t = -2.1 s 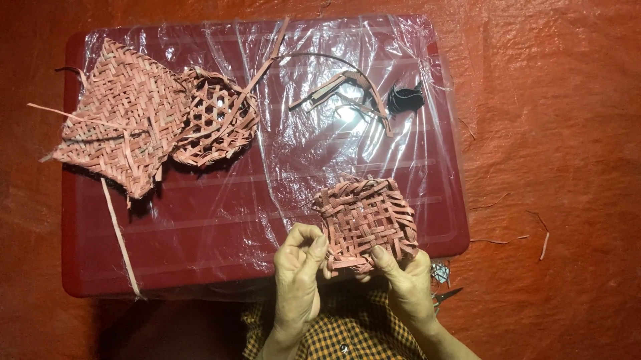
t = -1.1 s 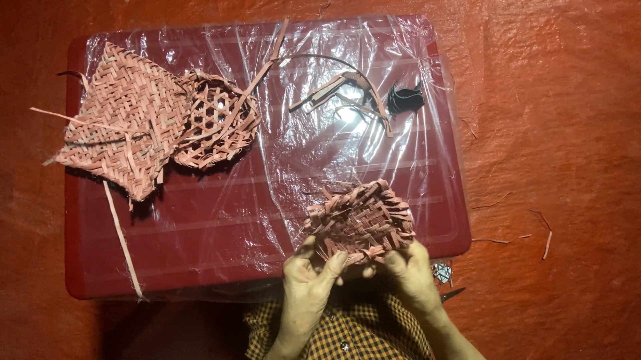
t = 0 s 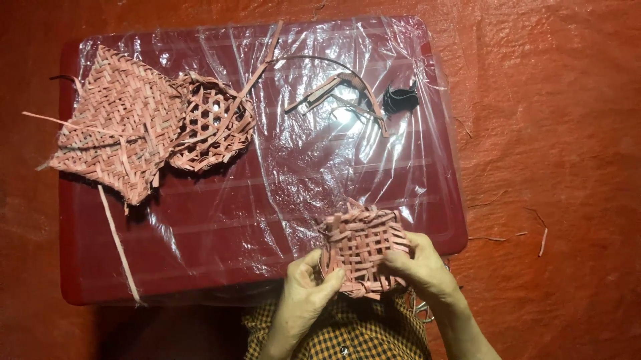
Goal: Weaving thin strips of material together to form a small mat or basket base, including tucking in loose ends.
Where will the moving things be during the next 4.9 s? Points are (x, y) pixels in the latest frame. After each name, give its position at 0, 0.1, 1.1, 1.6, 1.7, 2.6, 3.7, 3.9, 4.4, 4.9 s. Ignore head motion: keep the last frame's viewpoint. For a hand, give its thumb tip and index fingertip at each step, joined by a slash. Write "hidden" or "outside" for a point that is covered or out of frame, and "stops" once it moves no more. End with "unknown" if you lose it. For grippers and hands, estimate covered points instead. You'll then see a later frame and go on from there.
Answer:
small square pink woven basket: (364, 251) (364, 255) (359, 259) (359, 266) (358, 266) (351, 229) (343, 252) (340, 247) (334, 239) (351, 226)
left hand: (344, 272)/(350, 266) (343, 274)/(349, 270) (326, 273)/(328, 239) (324, 263)/(335, 258) (321, 261)/(333, 262) (292, 236)/(300, 207) (310, 218)/(316, 237) (310, 217)/(317, 233) (294, 220)/(302, 216) (361, 268)/(307, 239)
right hand: (388, 253)/(378, 254) (379, 253)/(365, 245) (382, 257)/(374, 252) (391, 247)/(387, 267) (391, 248)/(389, 270) (388, 225)/(389, 242) (369, 210)/(367, 235) (371, 209)/(365, 231) (362, 242)/(368, 202) (382, 232)/(393, 197)

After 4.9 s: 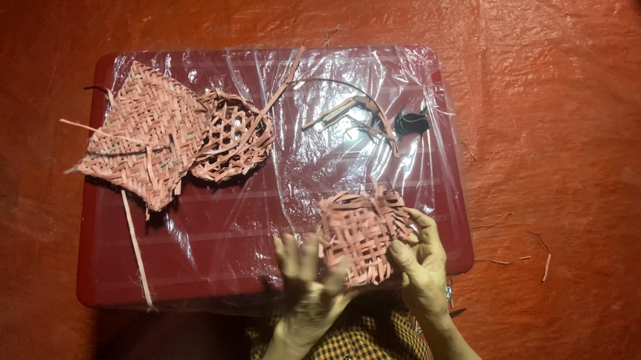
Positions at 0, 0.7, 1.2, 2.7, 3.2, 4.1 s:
small square pink woven basket: (363, 238) (353, 255) (353, 245) (358, 247) (347, 248) (347, 250)
left hand: (371, 280)/(323, 248) (334, 278)/(341, 265) (329, 264)/(342, 275) (342, 285)/(324, 266) (327, 284)/(301, 266) (330, 280)/(329, 263)
right hand: (393, 245)/(403, 213) (383, 254)/(392, 212) (407, 268)/(400, 252) (372, 270)/(369, 277) (354, 279)/(361, 296) (346, 269)/(362, 288)

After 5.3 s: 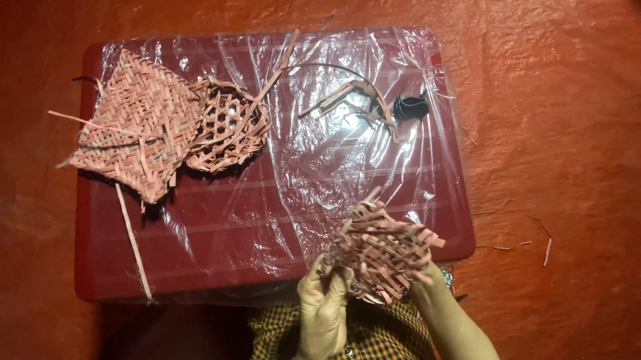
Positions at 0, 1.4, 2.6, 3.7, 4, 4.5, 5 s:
small square pink woven basket: (384, 253) (343, 244) (338, 253) (338, 255) (337, 254) (362, 260) (364, 260)
left hand: (346, 274)/(346, 258) (343, 275)/(328, 266) (334, 273)/(326, 255) (332, 274)/(338, 259) (335, 269)/(336, 257) (347, 280)/(341, 260) (352, 280)/(354, 263)
right hand: (375, 223)/(394, 224) (378, 237)/(372, 235) (360, 264)/(362, 276) (350, 261)/(357, 273) (361, 256)/(366, 259) (422, 261)/(343, 216) (405, 245)/(350, 217)

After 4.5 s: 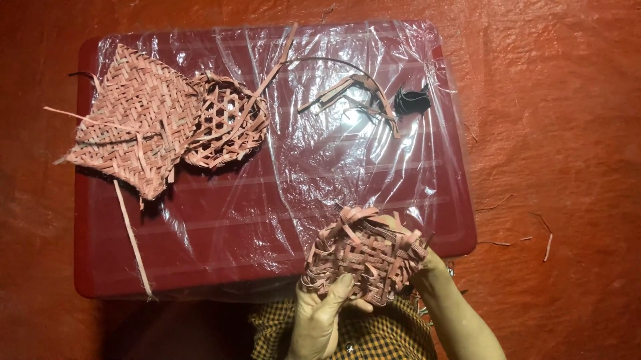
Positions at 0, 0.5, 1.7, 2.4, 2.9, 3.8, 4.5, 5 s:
small square pink woven basket: (363, 257) (365, 257) (365, 257) (351, 261) (349, 261) (358, 262) (369, 246) (381, 258)
left hand: (348, 277)/(342, 257) (353, 277)/(354, 260) (348, 281)/(335, 274) (349, 277)/(337, 250) (305, 295)/(263, 235) (335, 274)/(305, 248) (309, 270)/(280, 221) (367, 297)/(369, 248)
right hand: (423, 258)/(344, 212) (407, 242)/(350, 213) (399, 251)/(358, 232) (410, 226)/(378, 237) (405, 251)/(395, 242) (393, 238)/(376, 221) (407, 209)/(390, 209) (399, 203)/(380, 207)

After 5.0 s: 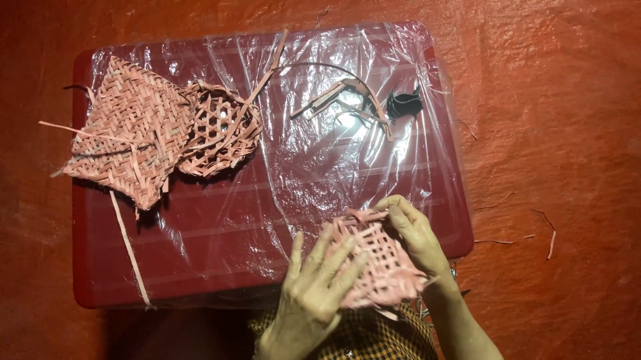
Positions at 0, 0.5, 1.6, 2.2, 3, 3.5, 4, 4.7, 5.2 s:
small square pink woven basket: (374, 262) (343, 243) (349, 240) (342, 242) (347, 246) (376, 271) (393, 289) (388, 285) (380, 290)
left hand: (361, 302)/(361, 253) (315, 269)/(320, 287) (318, 280)/(318, 257) (317, 285)/(308, 265) (326, 288)/(312, 266) (322, 269)/(330, 263) (341, 279)/(344, 263) (345, 295)/(339, 274) (348, 272)/(347, 253)
right hand: (391, 207)/(373, 211) (423, 250)/(414, 233) (348, 283)/(359, 290) (340, 290)/(350, 299) (346, 267)/(351, 278) (473, 260)/(451, 279) (368, 263)/(355, 266) (398, 231)/(401, 238) (408, 272)/(394, 269)

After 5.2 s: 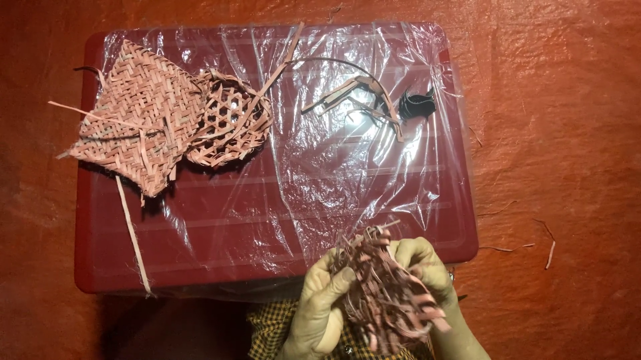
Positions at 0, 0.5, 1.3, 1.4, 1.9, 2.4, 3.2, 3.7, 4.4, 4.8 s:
small square pink woven basket: (386, 290) (357, 269) (348, 256) (348, 256) (340, 259) (339, 260) (342, 267) (362, 267) (365, 268) (368, 271)
left hand: (354, 270)/(353, 252) (374, 343)/(350, 249) (350, 283)/(346, 260) (349, 282)/(342, 257) (343, 284)/(339, 269) (341, 285)/(332, 264) (342, 303)/(343, 285) (357, 289)/(364, 281) (361, 292)/(359, 270) (361, 296)/(367, 280)
right hand: (416, 274)/(401, 270) (382, 248)/(391, 261) (381, 273)/(382, 287) (377, 277)/(383, 295) (365, 279)/(377, 302) (363, 276)/(371, 298) (355, 268)/(360, 285) (386, 223)/(370, 225) (379, 239)/(358, 233) (381, 214)/(385, 223)

